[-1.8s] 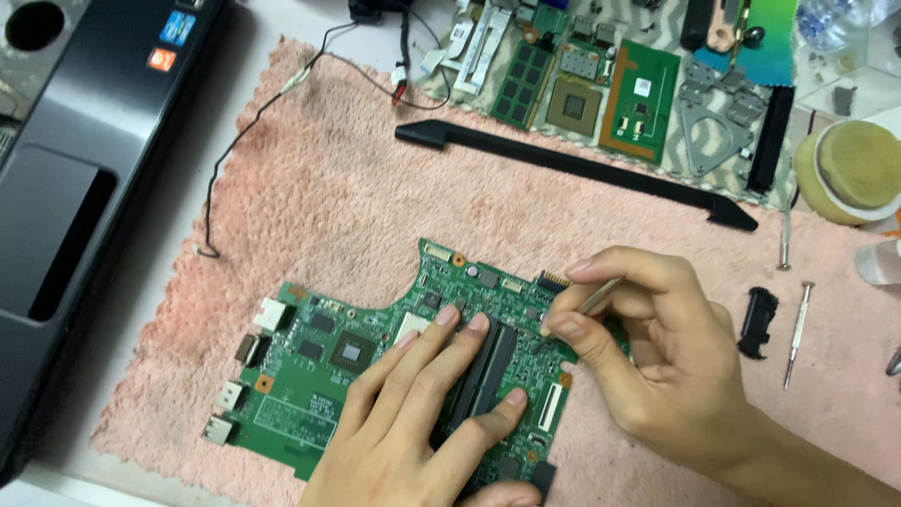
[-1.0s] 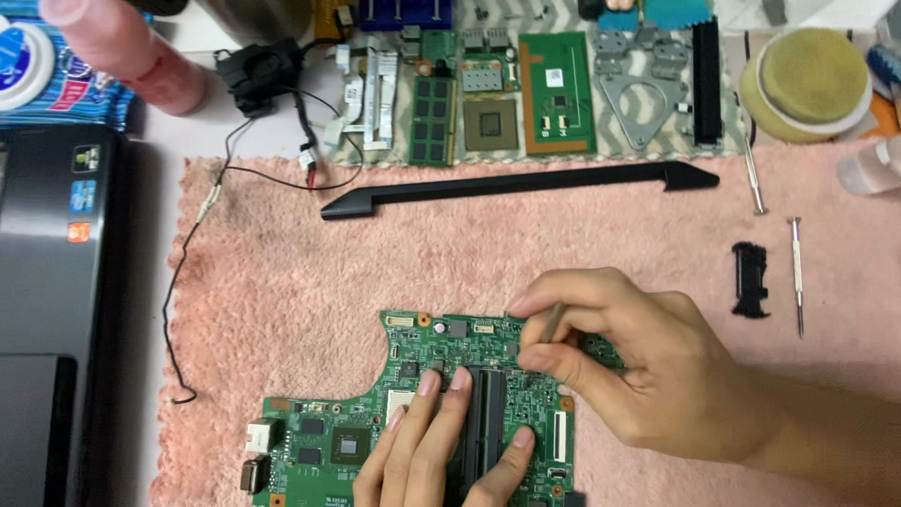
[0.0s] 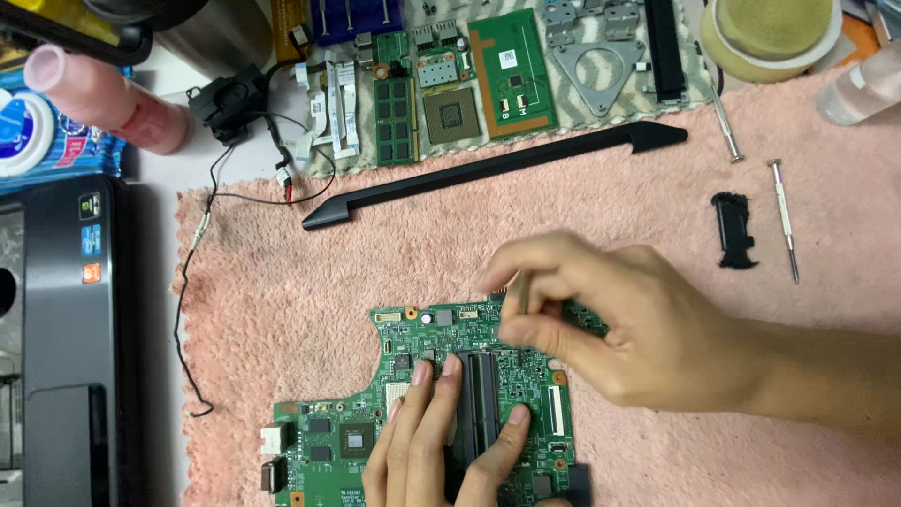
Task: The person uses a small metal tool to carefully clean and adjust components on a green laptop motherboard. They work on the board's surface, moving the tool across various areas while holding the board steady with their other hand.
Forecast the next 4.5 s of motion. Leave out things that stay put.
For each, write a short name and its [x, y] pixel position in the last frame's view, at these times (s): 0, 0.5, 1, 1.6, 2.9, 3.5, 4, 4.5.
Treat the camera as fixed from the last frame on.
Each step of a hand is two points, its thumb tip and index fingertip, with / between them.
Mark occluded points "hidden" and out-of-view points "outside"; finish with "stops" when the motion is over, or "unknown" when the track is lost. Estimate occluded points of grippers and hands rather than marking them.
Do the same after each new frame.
small silver precision screwdriver: [522, 306] [523, 308] [529, 288] [535, 288] [536, 317] [537, 307] [535, 311] [533, 321]
left hand: [566, 494]/[526, 408] [502, 413]/[521, 405] [505, 412]/[522, 404] [508, 412]/[524, 407] [551, 488]/[524, 410] [561, 503]/[526, 412] stops
right hand: [505, 340]/[485, 281] [505, 343]/[488, 285] [511, 326]/[490, 272] [515, 319]/[493, 240] [519, 350]/[504, 291] [520, 343]/[502, 280] [516, 349]/[498, 288] [519, 354]/[501, 294]

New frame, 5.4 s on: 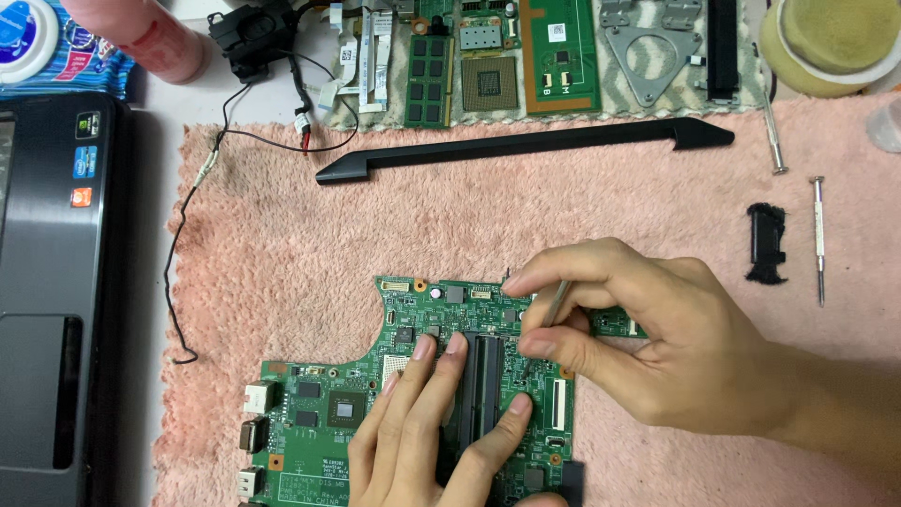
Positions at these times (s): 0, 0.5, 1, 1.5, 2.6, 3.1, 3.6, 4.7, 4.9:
small silver precision screwdriver: [549, 315] [547, 319] [545, 324] [612, 394] [614, 407] [612, 414] [621, 414] [639, 395] [638, 394]
left hand: [564, 496]/[529, 399] [562, 496]/[529, 401] [565, 499]/[528, 397] [510, 396]/[519, 399] [501, 422]/[519, 396] [551, 490]/[525, 395] [558, 496]/[525, 396] stops
right hand: [528, 346]/[514, 284] [529, 351]/[511, 289] [522, 360]/[506, 293] [630, 407]/[586, 394] [576, 393]/[565, 392] [568, 395]/[560, 393] [575, 396]/[565, 390] [601, 381]/[590, 376] [596, 382]/[591, 378]

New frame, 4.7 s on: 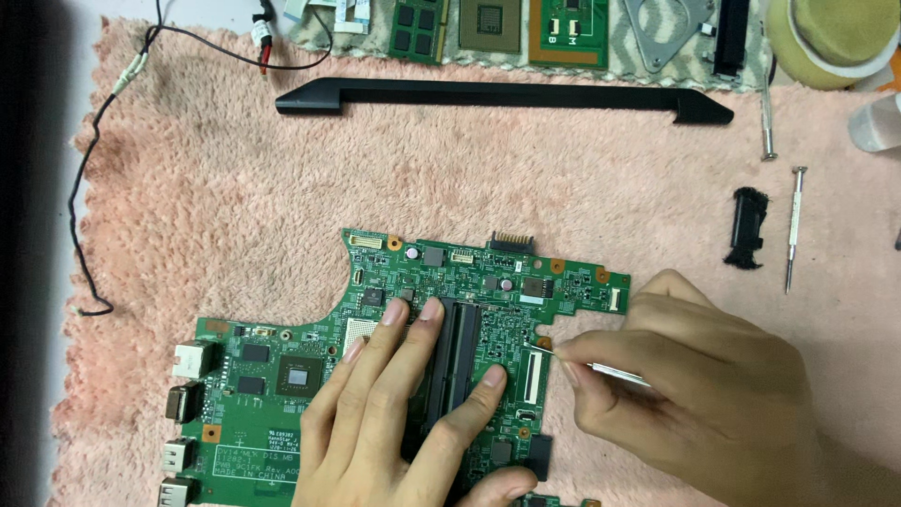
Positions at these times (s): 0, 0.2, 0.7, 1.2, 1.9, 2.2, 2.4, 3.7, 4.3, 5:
small silver precision screwdriver: [614, 372] [613, 371] [619, 369] [666, 333] [682, 304] [634, 339] [633, 337] [616, 342] stops
right hand: [576, 356]/[567, 350] [571, 357]/[567, 353] [583, 348]/[570, 347] [594, 319]/[607, 302] [651, 318]/[668, 301] [582, 343]/[622, 354] [578, 341]/[613, 355] [555, 327]/[625, 368] [550, 330]/[612, 371] [556, 332]/[617, 369]

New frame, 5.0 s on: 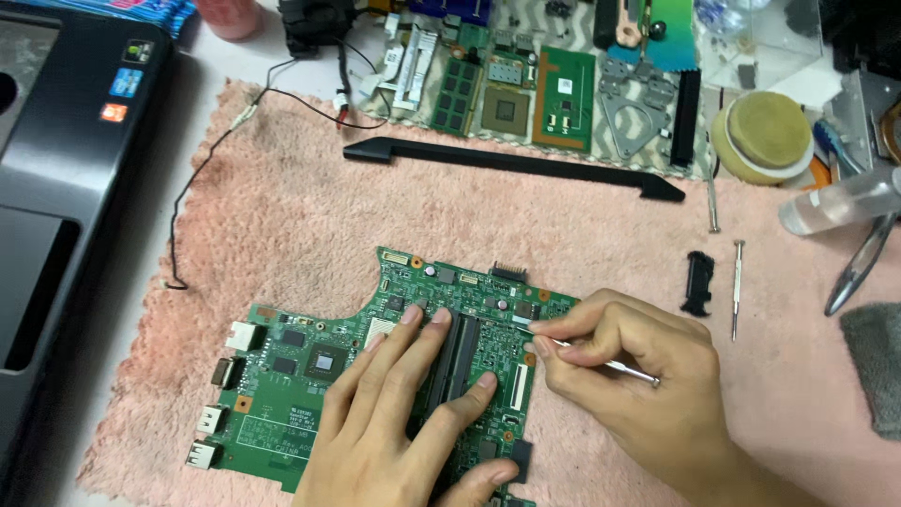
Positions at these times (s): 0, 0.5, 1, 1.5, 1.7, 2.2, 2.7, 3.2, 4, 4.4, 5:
small silver precision screwdriver: [587, 353] [585, 355] [576, 353] [575, 353] [581, 355] [555, 350] [561, 354] [572, 358] [591, 362] [593, 361] [567, 361]
left hand: [520, 465]/[492, 383] [510, 461]/[490, 378] [504, 469]/[485, 381] [507, 471]/[487, 381] [512, 467]/[488, 383] [498, 457]/[485, 381] [499, 456]/[485, 379] [497, 462]/[489, 377] [513, 457]/[493, 377] stops
right hand: [539, 348]/[586, 378] [535, 343]/[588, 379] [529, 347]/[582, 381] [528, 348]/[579, 380] [531, 346]/[578, 377] [507, 343]/[562, 379] [512, 347]/[563, 378] [524, 342]/[571, 378] [542, 352]/[582, 378] [541, 353]/[587, 376] [515, 353]/[556, 371]

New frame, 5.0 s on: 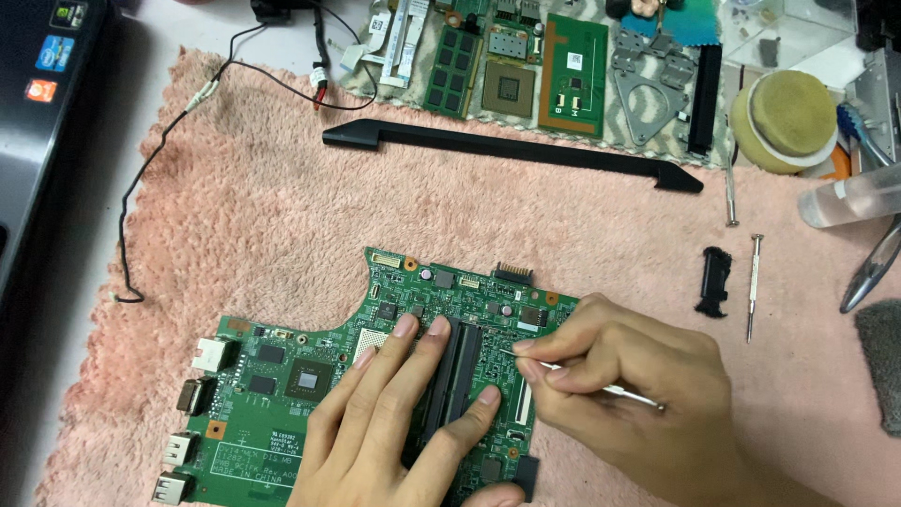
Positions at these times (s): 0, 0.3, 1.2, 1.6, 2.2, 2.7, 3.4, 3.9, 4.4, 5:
small silver precision screwdriver: [583, 379] [576, 377] [585, 378] [590, 378] [593, 377] [603, 380] [610, 382] [577, 381] [585, 383] [591, 385]
right hand: [523, 368]/[571, 391] [518, 367]/[568, 394] [524, 365]/[575, 394] [531, 365]/[580, 393] [536, 365]/[581, 393] [543, 367]/[592, 393] [547, 366]/[592, 397] [520, 372]/[572, 398] [524, 371]/[578, 398] [534, 375]/[581, 399]

